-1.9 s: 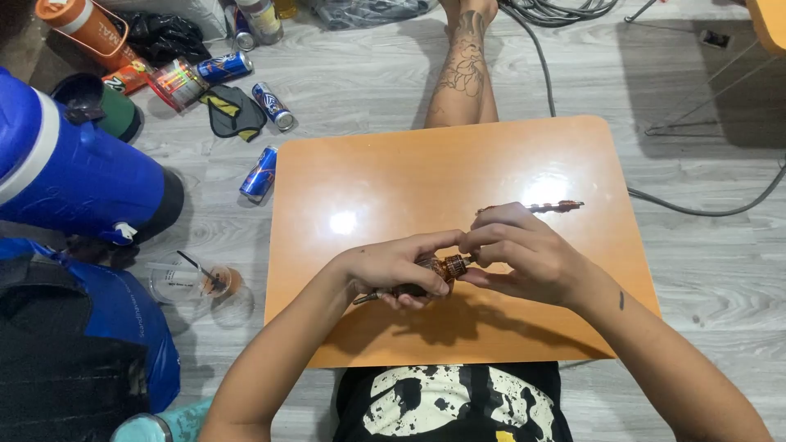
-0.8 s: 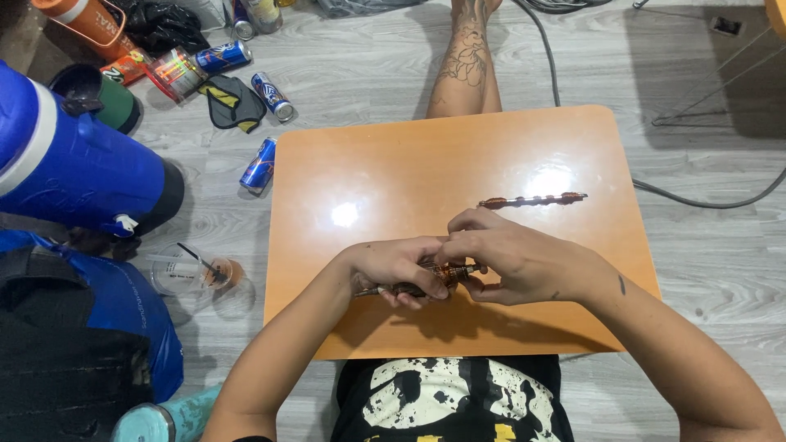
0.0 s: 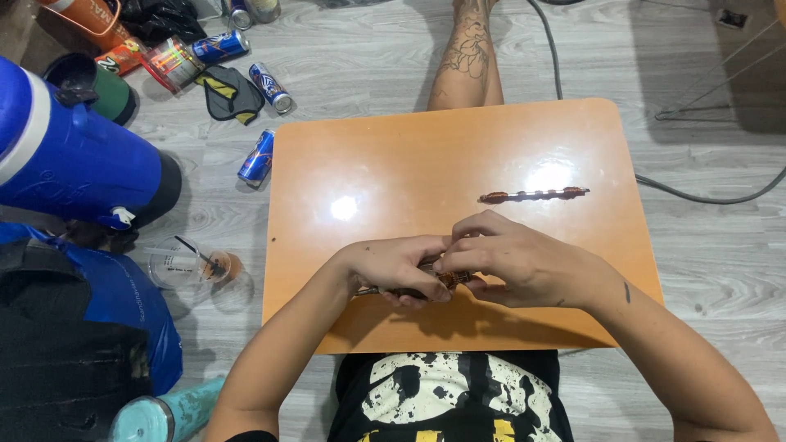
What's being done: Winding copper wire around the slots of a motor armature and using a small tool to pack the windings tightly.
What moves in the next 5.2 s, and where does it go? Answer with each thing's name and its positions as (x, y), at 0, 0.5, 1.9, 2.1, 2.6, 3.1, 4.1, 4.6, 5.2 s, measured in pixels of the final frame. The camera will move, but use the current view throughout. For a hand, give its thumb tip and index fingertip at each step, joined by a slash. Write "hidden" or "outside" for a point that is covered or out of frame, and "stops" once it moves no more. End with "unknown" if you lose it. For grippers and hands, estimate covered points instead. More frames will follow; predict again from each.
left hand: (446, 294)/(453, 274) (444, 292)/(447, 269) (441, 300)/(481, 262) (441, 299)/(481, 259) (439, 296)/(480, 261) (438, 299)/(481, 255) (439, 299)/(482, 245) (439, 295)/(479, 241) (443, 289)/(481, 238)
right hand: (475, 272)/(443, 265) (475, 271)/(443, 266) (470, 274)/(468, 275) (471, 274)/(470, 275) (471, 273)/(472, 271) (466, 267)/(463, 268) (470, 267)/(465, 266) (471, 264)/(463, 260) (467, 255)/(460, 240)

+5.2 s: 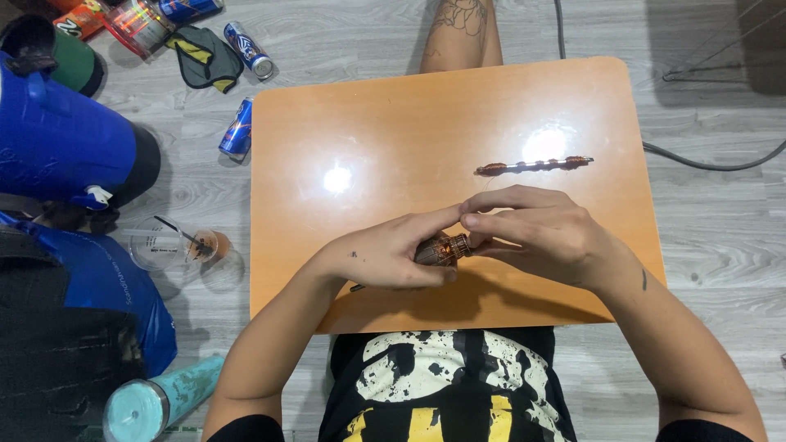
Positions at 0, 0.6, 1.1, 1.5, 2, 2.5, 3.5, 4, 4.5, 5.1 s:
motor armature with copper windings: (429, 254) (434, 257) (434, 259) (435, 259) (435, 248) (417, 220) (407, 211) (413, 207) (413, 206) (413, 216)
left hand: (444, 268)/(486, 213) (450, 267)/(477, 230) (452, 267)/(475, 236) (452, 269)/(480, 230) (449, 261)/(475, 222) (435, 229)/(452, 189) (424, 215)/(439, 165) (434, 215)/(441, 166) (433, 211)/(449, 184) (421, 185)/(438, 192)
right hand: (470, 234)/(464, 219) (474, 235)/(469, 238) (473, 234)/(467, 231) (473, 236)/(466, 234) (470, 227)/(458, 217) (460, 195)/(462, 173) (451, 164)/(451, 164) (457, 157)/(457, 160) (455, 156)/(454, 151) (454, 160)/(442, 156)

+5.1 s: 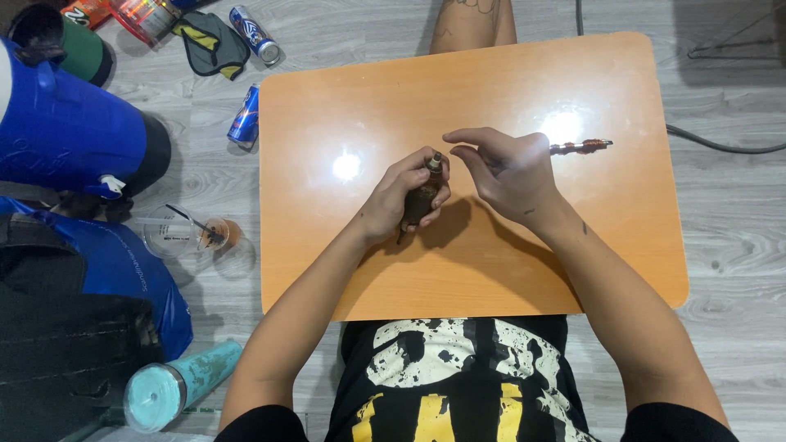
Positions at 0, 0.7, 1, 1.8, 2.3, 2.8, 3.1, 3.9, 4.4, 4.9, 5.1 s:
left hand: (428, 169)/(446, 175) (416, 201)/(455, 166) (418, 213)/(460, 164) (430, 205)/(461, 169) (428, 174)/(451, 183) (423, 159)/(437, 173) (414, 152)/(428, 167) (411, 145)/(430, 157) (412, 143)/(430, 158) (415, 147)/(429, 162) (419, 152)/(434, 167)
right hand: (462, 141)/(450, 138) (465, 135)/(453, 133) (468, 132)/(456, 133) (468, 132)/(459, 134) (463, 142)/(446, 140) (466, 152)/(440, 153) (462, 160)/(439, 161) (445, 171)/(431, 164) (445, 169)/(431, 164) (457, 165)/(446, 160) (454, 176)/(441, 169)

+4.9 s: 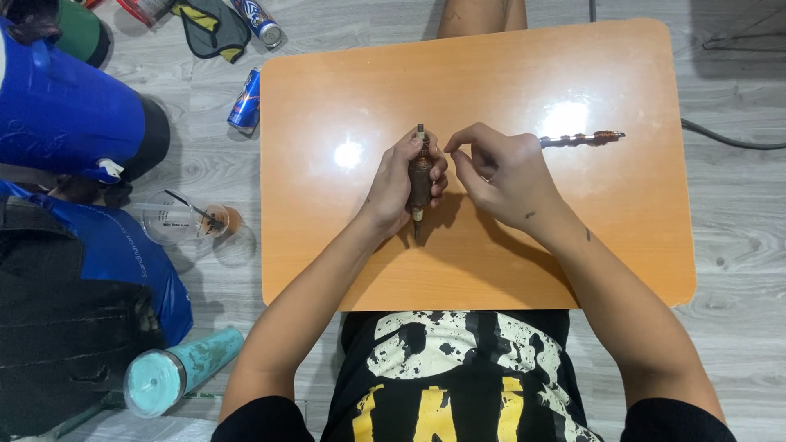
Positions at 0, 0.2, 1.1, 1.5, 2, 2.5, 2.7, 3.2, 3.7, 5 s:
motor armature with copper windings: (419, 184) (424, 185) (425, 190) (425, 186) (424, 181) (424, 176) (421, 175) (412, 169) (406, 167) (433, 203)
pen-like rod wrapped in copper wire: (562, 140) (562, 140) (562, 140) (562, 140) (556, 144) (553, 151) (551, 153) (543, 162) (537, 166) (533, 163)
left hand: (419, 135)/(433, 151) (423, 140)/(438, 156) (425, 148)/(442, 164) (421, 142)/(438, 158) (419, 139)/(435, 153) (415, 135)/(431, 146) (410, 134)/(426, 143) (399, 128)/(415, 133) (388, 125)/(404, 131) (434, 171)/(450, 183)
right hand: (463, 154)/(451, 149) (459, 166)/(446, 159) (439, 177)/(432, 178) (442, 175)/(434, 176) (438, 184)/(426, 186) (437, 193)/(430, 192) (436, 197)/(429, 199) (431, 200)/(429, 202) (428, 201)/(423, 208) (432, 187)/(433, 151)

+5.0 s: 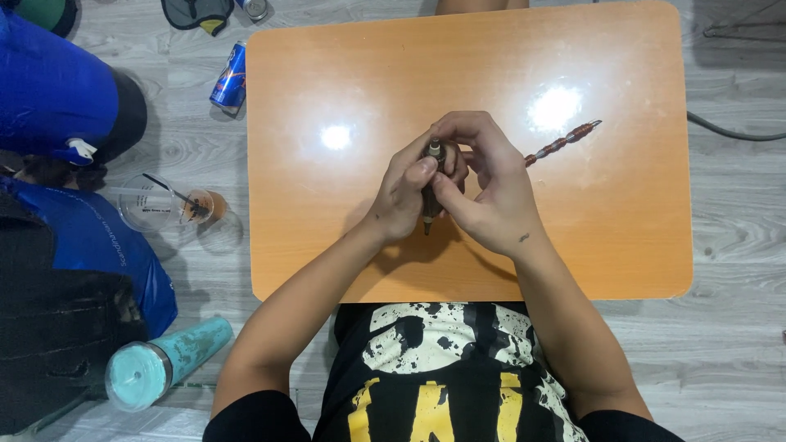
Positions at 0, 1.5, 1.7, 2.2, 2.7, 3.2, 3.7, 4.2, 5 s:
motor armature with copper windings: (431, 189) (426, 165) (418, 173) (426, 192) (428, 199) (428, 193) stops
left hand: (434, 155)/(449, 168) (436, 161)/(442, 167) (432, 174)/(434, 170) (440, 193)/(439, 188) (444, 209)/(446, 195) (436, 212)/(452, 194) (429, 193)/(448, 184) (426, 182)/(445, 180) (428, 162)/(443, 177)
right hand: (431, 172)/(434, 134) (438, 202)/(444, 176) (448, 205)/(440, 182) (458, 187)/(457, 188) (464, 192)/(453, 183) (468, 185)/(446, 181) (469, 179)/(444, 178) (474, 169)/(447, 169) (470, 180)/(444, 174)

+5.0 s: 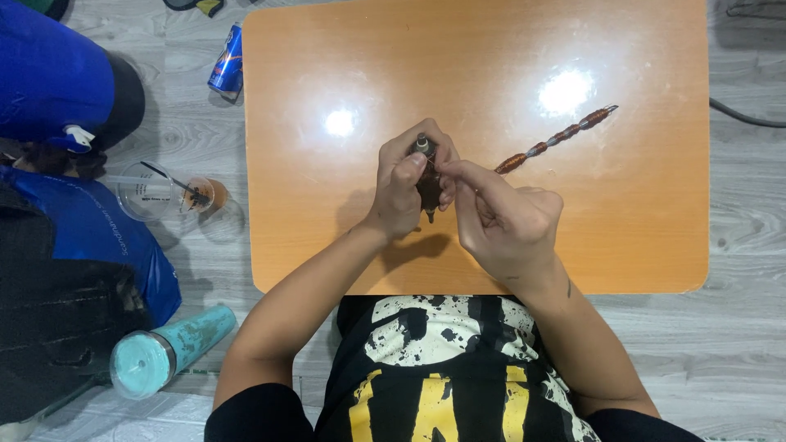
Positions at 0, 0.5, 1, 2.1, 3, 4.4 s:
motor armature with copper windings: (427, 180) (421, 172) (423, 173) (395, 140) (391, 137) (402, 147)
pen-like rod wrapped in copper wire: (554, 140) (554, 140) (554, 140) (554, 140) (531, 151) (537, 148)
left hand: (427, 153)/(443, 167) (416, 136)/(433, 154) (419, 136)/(436, 151) (371, 93)/(396, 110) (361, 84)/(384, 98) (388, 87)/(405, 105)
right hand: (472, 171)/(444, 165) (438, 179)/(423, 171) (451, 179)/(433, 167) (425, 188)/(423, 179) (433, 180)/(426, 173) (452, 158)/(439, 157)

